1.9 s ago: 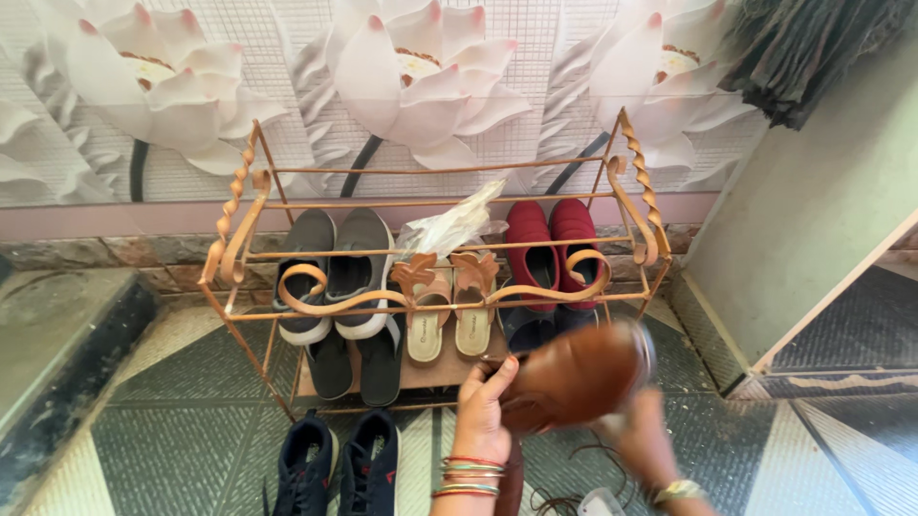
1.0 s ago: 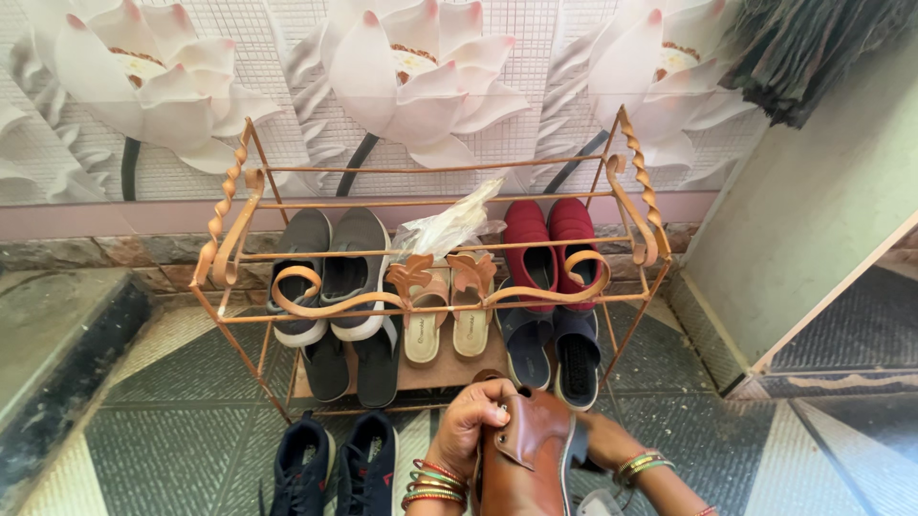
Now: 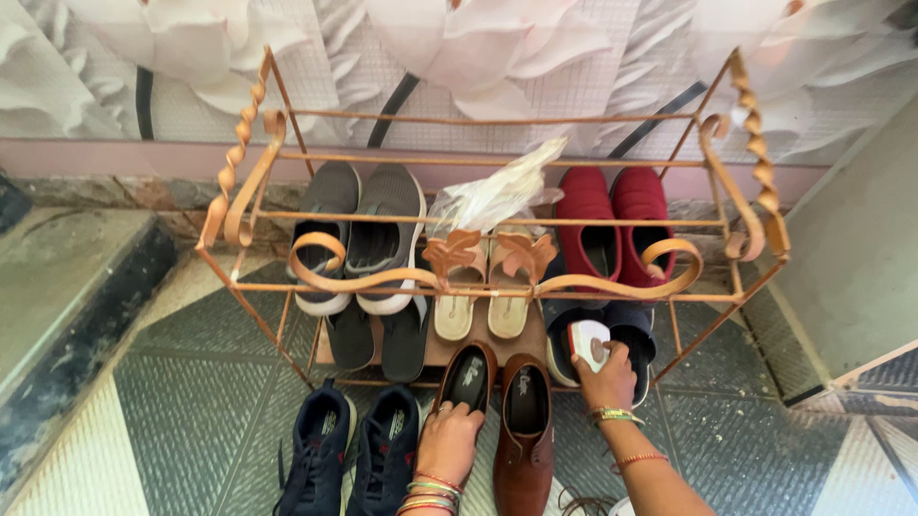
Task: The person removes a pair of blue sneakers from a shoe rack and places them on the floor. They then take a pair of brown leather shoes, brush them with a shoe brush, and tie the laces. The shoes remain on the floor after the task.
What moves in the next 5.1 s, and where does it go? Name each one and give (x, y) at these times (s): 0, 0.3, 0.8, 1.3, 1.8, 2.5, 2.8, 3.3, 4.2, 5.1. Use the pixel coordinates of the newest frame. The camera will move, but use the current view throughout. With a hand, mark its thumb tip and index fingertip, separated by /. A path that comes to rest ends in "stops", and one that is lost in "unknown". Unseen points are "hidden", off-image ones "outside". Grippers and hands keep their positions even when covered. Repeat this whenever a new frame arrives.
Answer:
brown leather shoe: (462, 416) (461, 404) (456, 455) stops
white and red shoe brush: (588, 345) (573, 342) (568, 350) stops
brown shoelace: (577, 503) (577, 503) outside outside outside (835, 506) outside (891, 509) (536, 508) (587, 485)
left hand: (468, 431)/(477, 426) (478, 427)/(486, 419) (532, 422)/(517, 402) (521, 408)/(526, 405) (615, 479)/(627, 463) (465, 398)/(470, 399) (393, 379)/(394, 375) (333, 375)/(309, 372) (474, 375)/(502, 382) (564, 455)/(577, 481)
right hand: (575, 358)/(609, 347) (585, 354)/(611, 343) (566, 506)/(564, 506) outside (683, 403)/(663, 403) (783, 394)/(767, 382) (798, 413)/(802, 405) (855, 401)/(854, 394) (557, 489)/(565, 485) (599, 385)/(583, 396)

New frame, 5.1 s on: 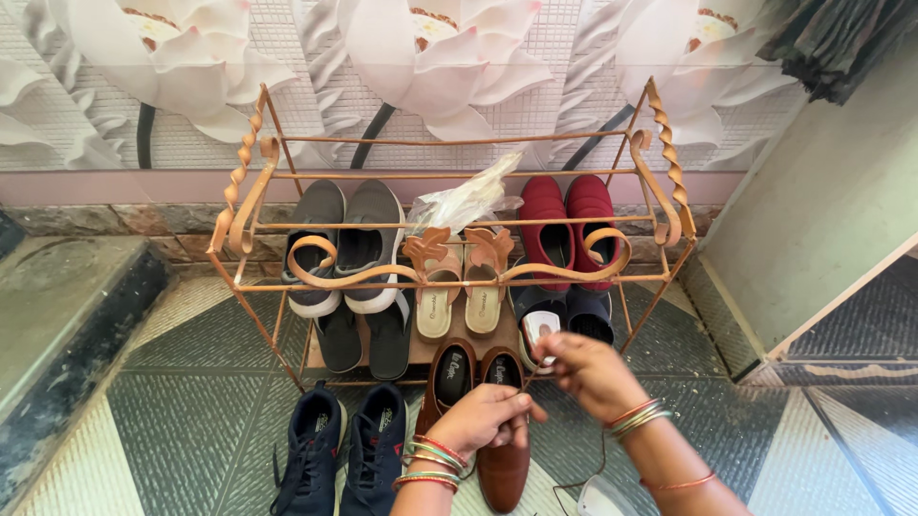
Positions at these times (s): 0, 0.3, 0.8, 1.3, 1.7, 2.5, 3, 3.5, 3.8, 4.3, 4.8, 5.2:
brown leather shoe: (503, 447) (503, 447) (503, 447) (503, 447) (497, 393) (499, 393) (498, 398) (502, 408) (498, 415) stops
brown shoelace: (532, 378) (541, 366) (544, 395) (520, 488) (520, 481) (520, 486) (521, 486) (522, 479) (488, 383) (454, 376) (492, 361) (492, 390)
left hand: (527, 397)/(539, 417) (493, 408)/(504, 424) (466, 380)/(472, 361) (495, 449)/(496, 436) (503, 437)/(503, 428) (507, 434)/(507, 431) (507, 435)/(507, 435) (494, 409)/(497, 412) (461, 333)/(459, 334) (393, 293)/(392, 298) (497, 361)/(489, 362) (480, 330)/(470, 323)
right hand: (553, 340)/(541, 350) (607, 313)/(594, 309) (593, 363)/(579, 351) (518, 444)/(520, 445) (516, 440)/(521, 441) (516, 437)/(526, 424) (516, 439)/(525, 425) (519, 418)/(512, 407) (521, 414)/(514, 406) (520, 415)/(511, 402) (501, 361)/(489, 343) (493, 386)/(489, 376)

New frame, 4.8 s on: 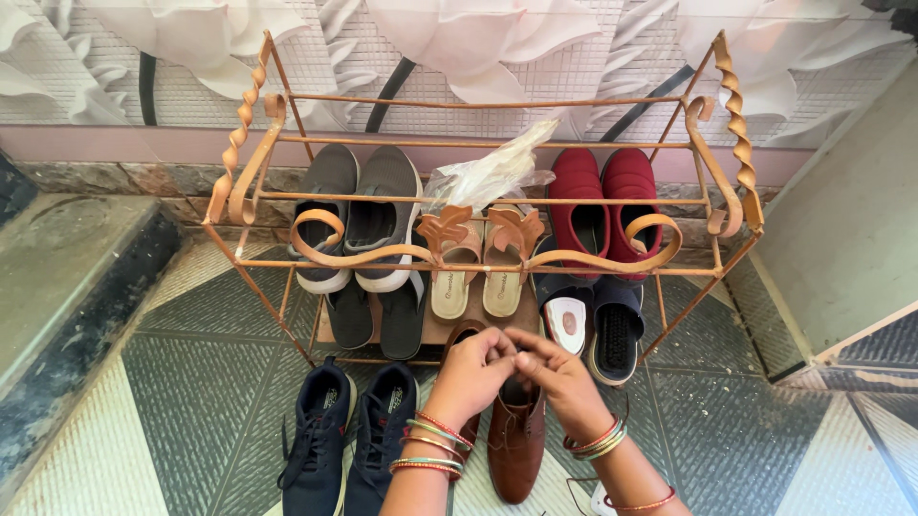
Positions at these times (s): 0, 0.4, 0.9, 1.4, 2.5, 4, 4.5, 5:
brown leather shoe: (516, 426) (516, 426) (516, 426) (516, 426) (517, 394) stops
brown shoelace: (514, 358) (512, 390) (523, 388) (518, 416) (510, 417) (503, 421) stops
left hand: (519, 359)/(510, 359) (500, 324)/(490, 311) (525, 389)/(519, 393) (488, 427)/(488, 428) (496, 437)/(495, 432) (491, 427)/(486, 406) (490, 426)/(483, 400) (495, 426)/(484, 396)
right hand: (523, 358)/(510, 336) (513, 385)/(510, 374) (532, 376)/(536, 373) (540, 404)/(539, 403) (520, 428)/(514, 415) (517, 428)/(505, 416) (514, 429)/(506, 416) (512, 425)/(512, 420)

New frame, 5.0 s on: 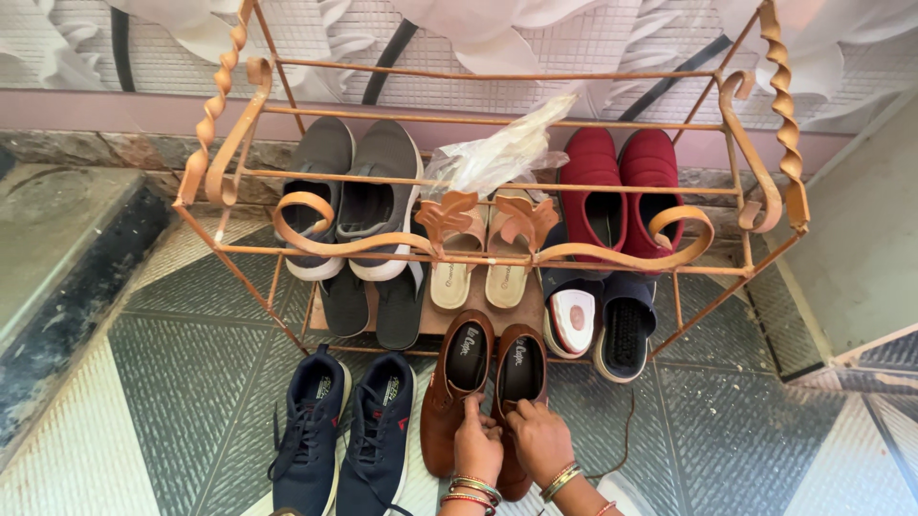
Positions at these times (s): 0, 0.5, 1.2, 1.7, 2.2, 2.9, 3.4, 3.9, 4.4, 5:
brown leather shoe: (519, 401) (516, 404) (518, 403) (520, 423) (515, 457) (515, 457) (515, 457) (515, 457) (513, 417) (520, 430)
brown shoelace: (502, 423) (501, 421) (503, 420) (539, 368) (538, 379) (550, 374) (542, 354) (525, 376) (528, 381) (543, 364)
left hand: (494, 430)/(483, 397) (491, 435)/(491, 395) (494, 435)/(495, 396) (521, 409)/(519, 370) (499, 355)/(503, 346) (526, 361)/(516, 362) (543, 359)/(556, 354) (528, 351)/(529, 348) (505, 421)/(487, 422) (536, 362)/(548, 364)
right hand: (513, 430)/(512, 425) (516, 430)/(509, 416) (514, 430)/(512, 420) (575, 322)/(577, 320) (593, 327)/(572, 308) (582, 333)/(578, 326) (557, 354)/(558, 342) (518, 381)/(508, 379) (567, 338)/(547, 337) (574, 338)/(554, 337)

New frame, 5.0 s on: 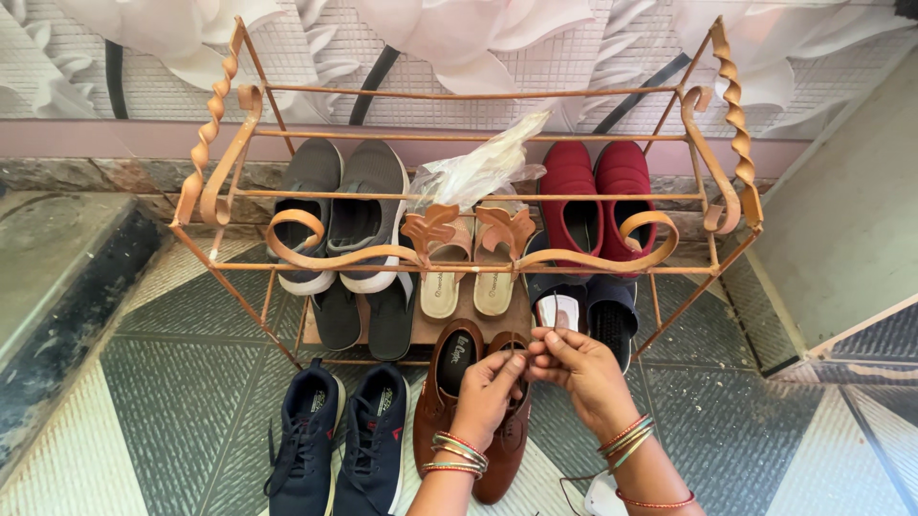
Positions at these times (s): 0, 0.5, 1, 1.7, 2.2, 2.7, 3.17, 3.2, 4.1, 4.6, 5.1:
brown shoelace: (526, 361) (530, 367) (523, 384) (520, 379) (529, 377) (549, 402) (508, 426) (504, 432) (491, 431) stops
left hand: (519, 359)/(532, 361) (529, 380)/(526, 372) (487, 435)/(487, 441) (486, 434)/(488, 404) (487, 436)/(490, 426) (479, 439)/(488, 433) (481, 440)/(485, 434) (481, 439)/(485, 433) (477, 442)/(483, 433) (477, 441)/(487, 424) (482, 447)/(486, 416)
right hand: (554, 335)/(536, 335) (535, 344)/(524, 347) (543, 339)/(531, 346) (553, 328)/(542, 333) (581, 316)/(569, 319) (585, 324)/(572, 325) (516, 408)/(501, 403) (512, 414)/(498, 410) (507, 440)/(507, 437) (505, 439)/(503, 437) (506, 433)/(500, 423)

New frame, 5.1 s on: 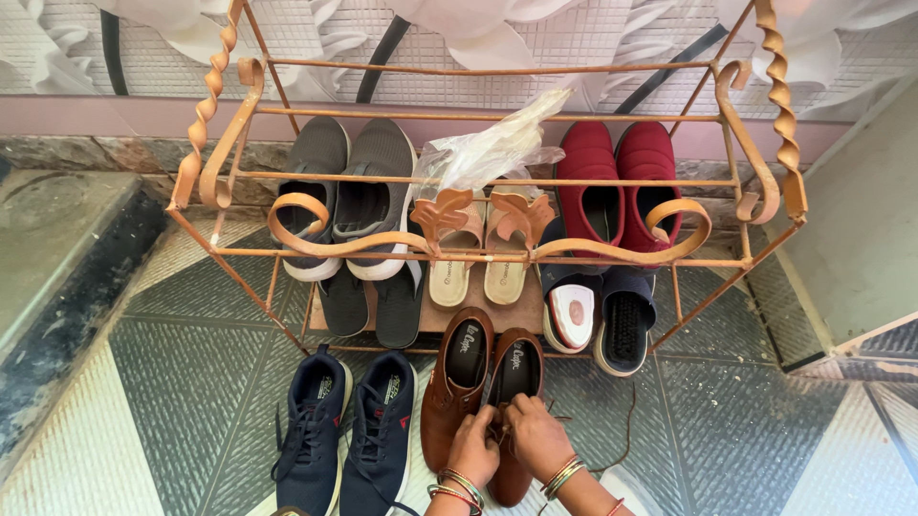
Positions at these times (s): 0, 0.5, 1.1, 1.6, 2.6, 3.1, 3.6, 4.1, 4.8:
brown leather shoe: (514, 413) (512, 415) (520, 436) stops
brown shoelace: (501, 424) (505, 426) (517, 403) (556, 379) (552, 348) (539, 348) (526, 359) (536, 335) (532, 350)
left hand: (490, 442)/(494, 410) (491, 439)/(493, 422) (518, 402)/(513, 391) (552, 394)/(568, 377) (546, 353)/(556, 340) (543, 347)/(549, 345) (527, 335)/(536, 325) (517, 333)/(528, 329) (524, 333)/(540, 333)
right hand: (514, 429)/(509, 418) (526, 414)/(523, 412) (522, 385)/(522, 378) (557, 346)/(544, 332) (564, 350)/(566, 338) (553, 343)/(539, 329) (538, 356)/(528, 358) (559, 340)/(558, 321) (542, 364)/(546, 357)

